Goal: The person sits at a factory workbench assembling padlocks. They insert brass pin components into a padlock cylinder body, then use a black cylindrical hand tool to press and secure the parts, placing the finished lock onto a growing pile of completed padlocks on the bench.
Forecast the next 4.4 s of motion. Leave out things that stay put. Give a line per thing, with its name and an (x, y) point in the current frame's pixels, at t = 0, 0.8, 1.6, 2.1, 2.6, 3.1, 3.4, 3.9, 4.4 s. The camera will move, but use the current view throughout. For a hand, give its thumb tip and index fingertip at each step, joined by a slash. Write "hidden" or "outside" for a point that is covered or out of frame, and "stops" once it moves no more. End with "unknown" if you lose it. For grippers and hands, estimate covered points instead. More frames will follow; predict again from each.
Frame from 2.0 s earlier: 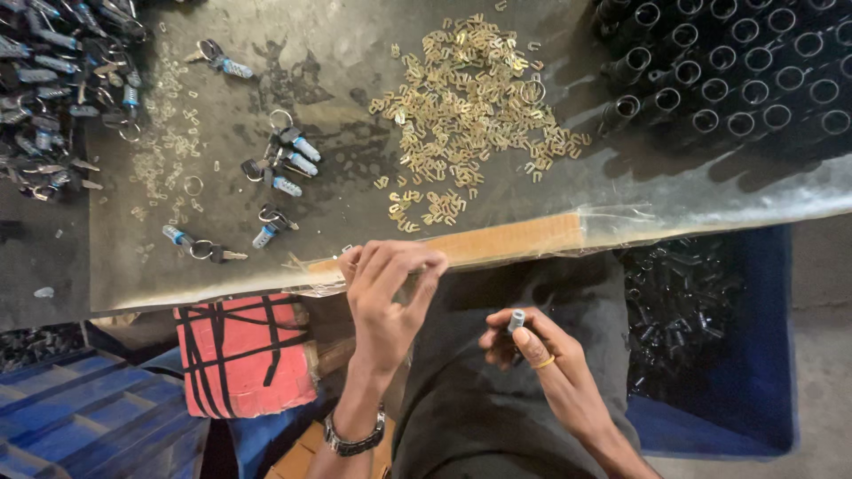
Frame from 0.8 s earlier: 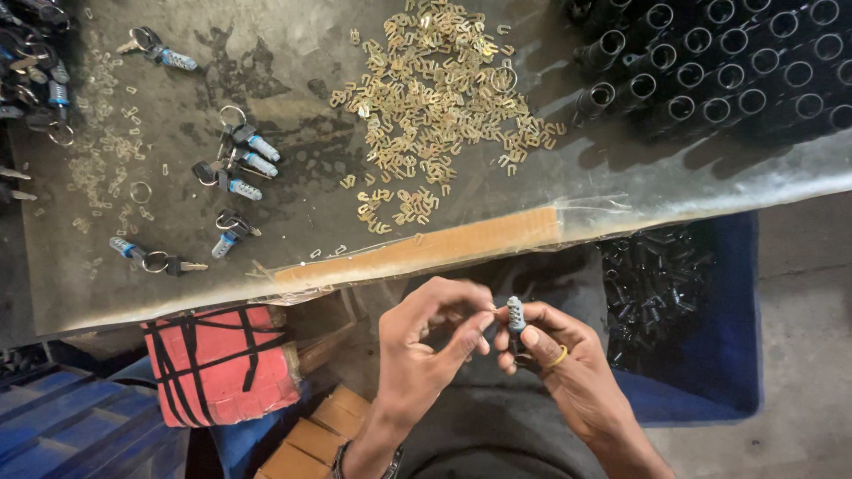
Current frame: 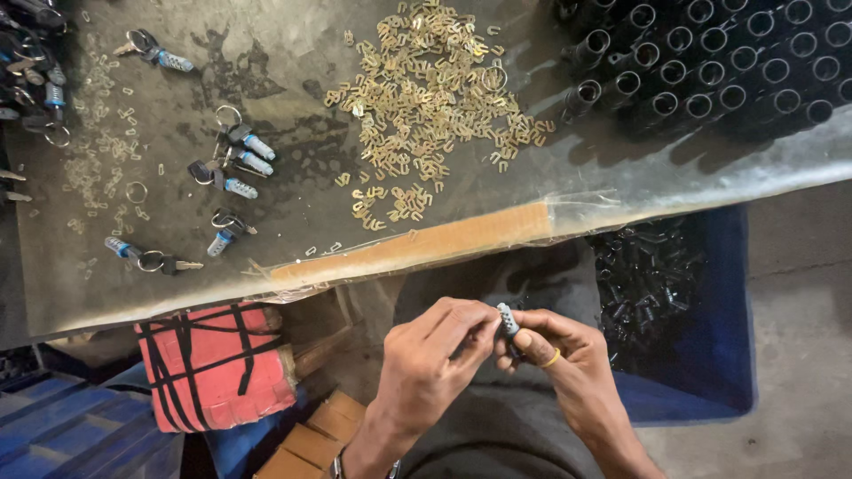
silver and blue lock cylinder with keys: (509, 323) (486, 326) (502, 306) (507, 343) (522, 351) hidden hidden hidden hidden
black tubular lock housing: (692, 112) (692, 112) (621, 321) (555, 348) (563, 349) hidden hidden hidden hidden
left hand: (492, 324)/(487, 316) (486, 332)/(496, 327) (484, 316)/(506, 284) (486, 338)/(505, 373) (495, 365)/(482, 368) (534, 357)/(540, 316) (247, 176)/(238, 160) (269, 149)/(253, 131) (250, 105)/(211, 64)
right hand: (520, 336)/(503, 319) (700, 155)/(731, 144) (646, 336)/(626, 305) (589, 340)/(570, 330) (566, 332)/(567, 339) (594, 278)/(597, 280) (654, 258)/(663, 255) (486, 317)/(483, 299) (528, 331)/(523, 310)

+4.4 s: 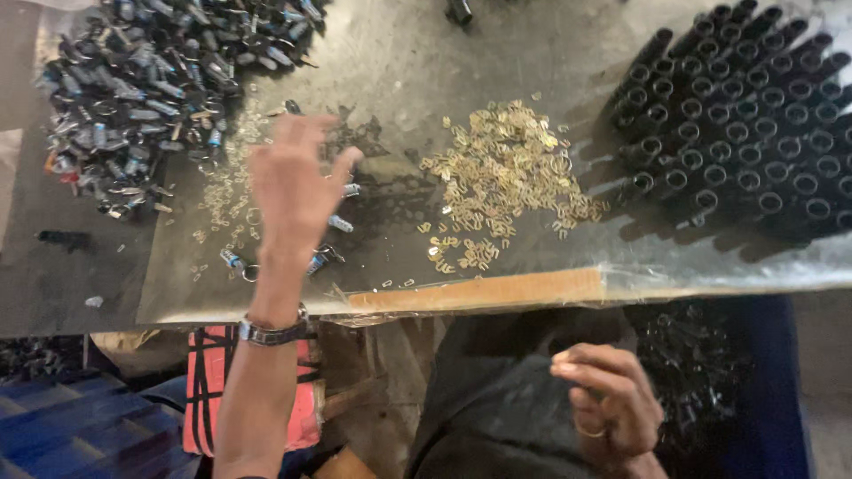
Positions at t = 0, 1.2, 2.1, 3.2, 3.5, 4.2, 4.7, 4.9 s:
silver and blue lock cylinder with keys: hidden (568, 383) (580, 392) (620, 425) (567, 416) (523, 343) (540, 411) (552, 410)
black tubular lock housing: (840, 223) (840, 223) (840, 223) (840, 223) (840, 223) outside (610, 424) (624, 429)
left hand: (355, 162)/(335, 130) (488, 319)/(486, 295) (542, 375)/(542, 369) (612, 424)/(608, 411) (557, 420)/(560, 407) (520, 348)/(530, 345) (522, 407)/(547, 432) (523, 400)/(522, 446)
right hand: (578, 383)/(574, 363) (564, 390)/(561, 387) (592, 393)/(570, 385) (623, 438)/(621, 436) (580, 428)/(602, 396) outside (649, 423)/(630, 404) (660, 424)/(635, 410)

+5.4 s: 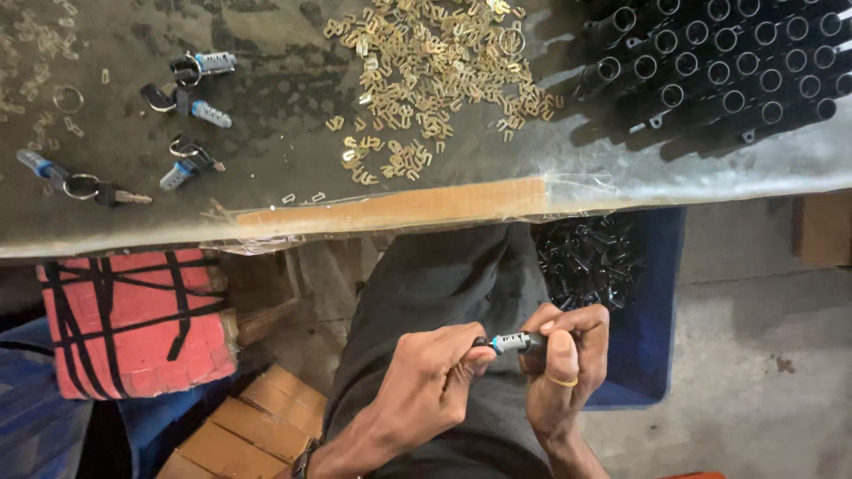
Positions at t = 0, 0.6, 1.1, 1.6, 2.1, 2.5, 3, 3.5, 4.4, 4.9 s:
silver and blue lock cylinder with keys: (208, 64) (208, 64) (208, 64) (412, 255) (525, 292) (504, 290) (493, 292) (480, 295) (492, 305) (488, 309)
left hand: (494, 353)/(473, 359) (513, 368)/(498, 331) (265, 124)/(245, 78) (424, 280)/(411, 258) (396, 232)/(385, 189) (382, 226)/(374, 214) (384, 235)/(376, 189) (389, 287)/(394, 275) (477, 311)/(475, 301) (478, 311)/(477, 302)
right hand: (562, 331)/(557, 329) (571, 319)/(557, 323) (556, 286)/(563, 263) (464, 303)/(467, 281) (508, 305)/(491, 280) (495, 294)/(470, 297) (486, 298)/(462, 297) (487, 297)/(452, 288) (497, 313)/(477, 293) (495, 322)/(481, 313)

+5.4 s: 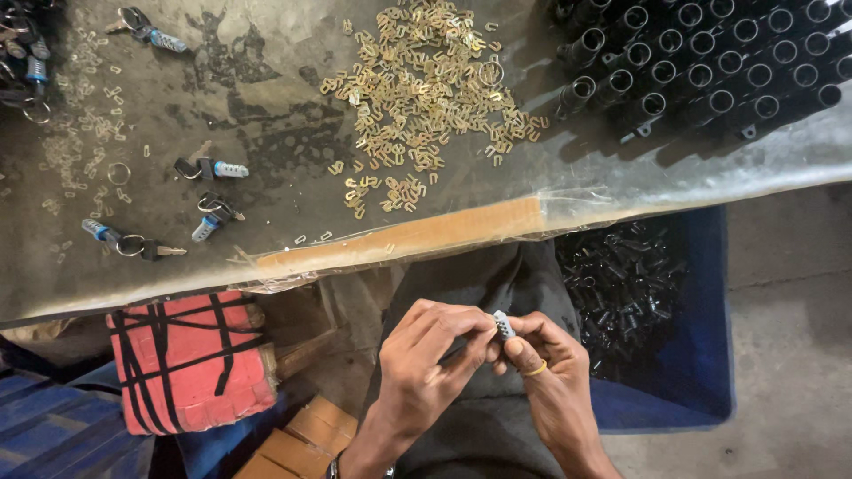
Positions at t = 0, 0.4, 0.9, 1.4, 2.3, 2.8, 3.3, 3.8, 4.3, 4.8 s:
silver and blue lock cylinder with keys: (503, 326) (501, 325) (503, 352) (459, 320) (497, 345) (524, 359) (534, 364) hidden hidden hidden
silver and blue lock cylinder with keys: (221, 169) (221, 169) (221, 169) (221, 169) (221, 169) (221, 169) (221, 169) (221, 169) (248, 159) (507, 321)
black tubular lock housing: (650, 109) (650, 109) (650, 109) (650, 109) (568, 362) (558, 359) (549, 365) (678, 294) hidden hidden
left hand: (487, 334)/(481, 323) (487, 333)/(483, 320) (499, 359)/(504, 339) (465, 329)/(465, 315) (464, 344)/(471, 384) (510, 370)/(500, 378) (521, 376)/(512, 368) (299, 201)/(315, 175) (238, 171)/(231, 151) (399, 284)/(387, 239)
right hand: (510, 341)/(498, 328) (509, 340)/(497, 330) (501, 361)/(507, 334) (618, 118)/(679, 109) (603, 369)/(588, 343) (580, 353)/(570, 340) (567, 338)/(562, 341) (663, 289)/(687, 278) (508, 339)/(513, 308) (493, 322)/(475, 323)

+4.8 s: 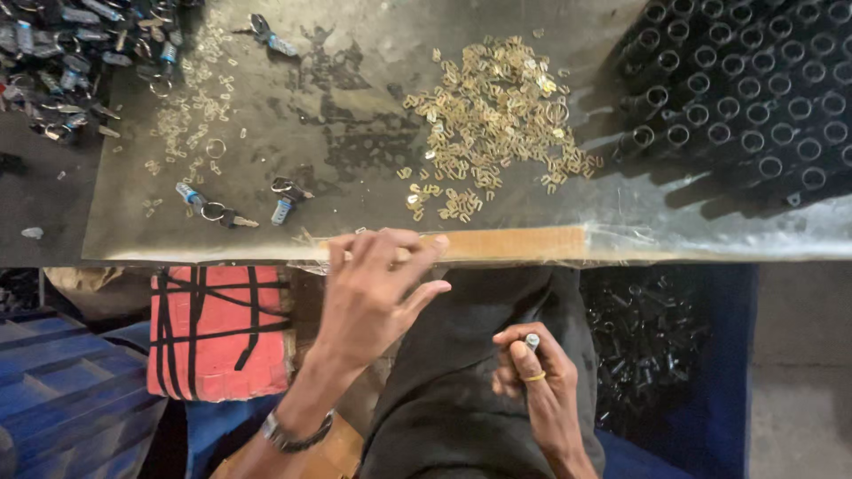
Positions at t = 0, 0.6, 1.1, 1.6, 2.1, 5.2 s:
silver and blue lock cylinder with keys: (531, 343) (536, 349) (545, 358) (529, 343) (529, 346) hidden
black tubular lock housing: hidden outside outside outside outside (592, 340)
left hand: (441, 287)/(440, 243) (498, 347)/(502, 312) (518, 356)/(514, 340) (515, 345)/(513, 331) (515, 347)/(516, 334) unknown
right hand: (518, 341)/(499, 341) (539, 362)/(516, 340) (529, 362)/(551, 360) (534, 357)/(535, 348) (527, 364)/(535, 358) (583, 330)/(571, 324)

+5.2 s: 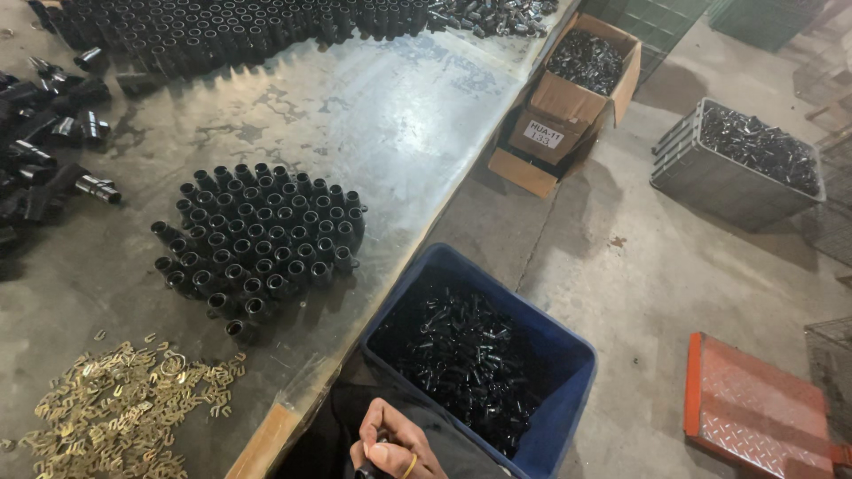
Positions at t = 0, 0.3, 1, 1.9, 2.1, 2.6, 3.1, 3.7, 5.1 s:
silver and blue lock cylinder with keys: hidden outside outside (400, 478) outside outside hidden hidden hidden
black tubular lock housing: (377, 450) outside (379, 478) (399, 466) (398, 467) (396, 474) (446, 413) hidden hidden
right hand: (375, 444)/(374, 442) (384, 444)/(386, 447) (400, 432)/(403, 437) (401, 418)/(411, 438) (406, 410)/(413, 434) (414, 419)/(420, 431) (447, 376)/(451, 391) (369, 462)/(359, 452) unknown

